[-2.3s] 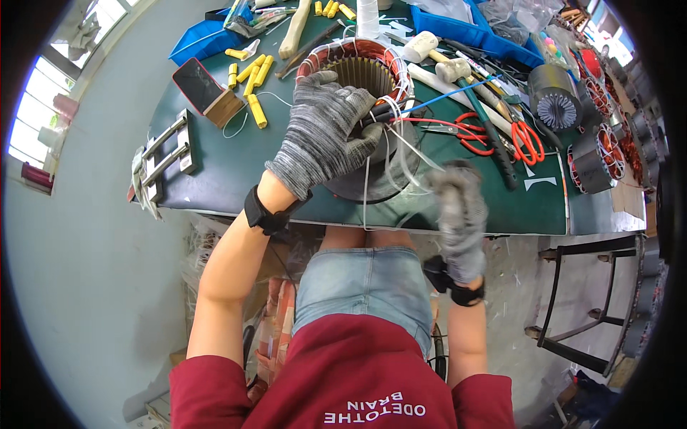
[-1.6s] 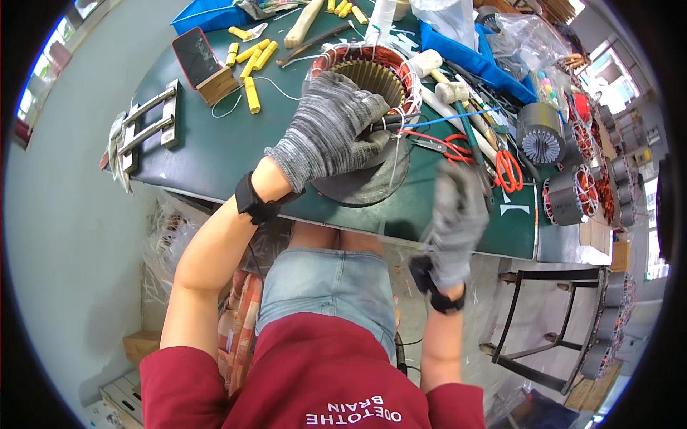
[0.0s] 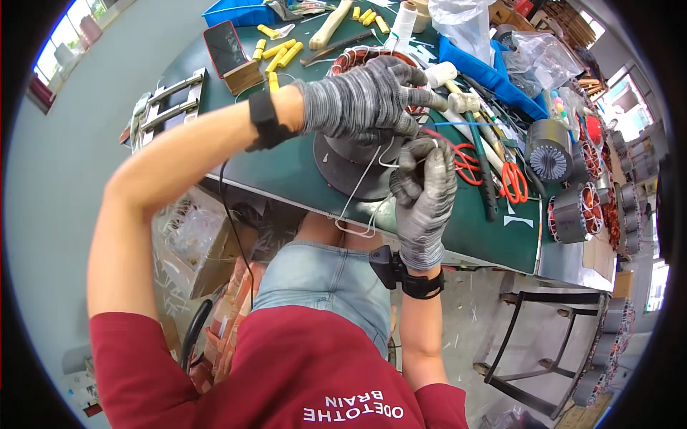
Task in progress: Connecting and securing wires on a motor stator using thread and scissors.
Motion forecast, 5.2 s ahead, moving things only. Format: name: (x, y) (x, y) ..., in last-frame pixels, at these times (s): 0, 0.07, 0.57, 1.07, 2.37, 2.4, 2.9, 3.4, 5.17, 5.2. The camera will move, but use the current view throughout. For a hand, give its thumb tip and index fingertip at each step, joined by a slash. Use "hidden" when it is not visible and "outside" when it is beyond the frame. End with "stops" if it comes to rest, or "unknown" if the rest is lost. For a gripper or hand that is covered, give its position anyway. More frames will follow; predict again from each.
motor stator with copper windings: (367, 94) (369, 95) (392, 86) (387, 94) (383, 91) (382, 92) (386, 87) (385, 92) (390, 90) (391, 89)
white binding thread: (365, 180) (366, 178) (360, 176) (368, 184) (379, 177) (395, 178) (430, 185) (402, 219) (411, 172) (412, 172)
red, blue and black lead wires: (451, 127) (450, 123) (435, 127) (435, 127) (435, 127) (431, 131) (410, 135) (461, 126) (481, 141) (482, 142)
left hand: (388, 139)/(421, 133) (385, 137)/(417, 131) (394, 130)/(415, 104) (387, 130)/(386, 109) (391, 132)/(394, 107) (391, 133)/(394, 108) (390, 139)/(392, 112) (389, 139)/(391, 110) (378, 133)/(404, 122) (378, 133)/(403, 123)
right hand: (440, 145)/(418, 145) (451, 143)/(428, 144) (383, 163)/(374, 159) (404, 170)/(397, 159) (460, 164)/(445, 137) (458, 161)/(442, 133) (442, 135)/(447, 135) (435, 163)/(415, 171) (432, 129)/(425, 121) (440, 131)/(431, 123)

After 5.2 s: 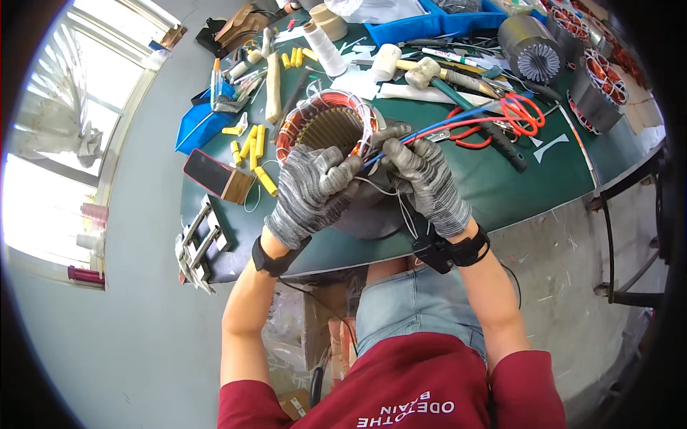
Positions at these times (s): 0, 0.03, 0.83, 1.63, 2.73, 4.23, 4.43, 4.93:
white binding thread: (399, 199) (402, 199) (437, 206) (391, 192) (357, 178) stops
red, blue and black lead wires: (440, 127) (443, 126) (432, 120) (436, 134) (434, 130) (439, 131) (432, 127) (420, 124)
left hand: (351, 183)/(361, 163) (351, 184)/(360, 164) (347, 184)/(353, 165) (351, 181)/(353, 159) (353, 180)/(351, 151) (353, 181)/(352, 163) stops
right hand: (389, 149)/(381, 142) (398, 143)/(388, 139) (489, 93)/(475, 90) (375, 159)/(366, 147) (367, 156)/(362, 143) (365, 171)/(361, 157) (364, 172)/(360, 152) (374, 168)/(366, 149)

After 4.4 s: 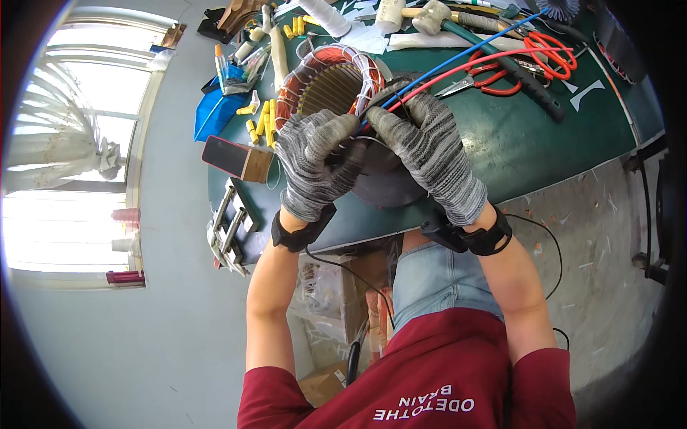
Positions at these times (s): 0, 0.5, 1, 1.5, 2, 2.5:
white binding thread: (371, 139) (371, 139) (371, 139) (420, 150) (439, 161) (380, 186)
red, blue and black lead wires: (445, 70) (432, 68) (409, 64) (431, 90) stops
left hand: (364, 143)/(358, 124) (360, 139)/(356, 122) (359, 141)/(354, 123) (356, 140)/(354, 119) (353, 136)/(348, 105) (364, 138)/(300, 84)
right hand: (374, 132)/(366, 110) (386, 126)/(374, 105) (392, 118)/(379, 91) (426, 142)/(432, 103) (373, 137)/(354, 120) (381, 91)/(363, 78)

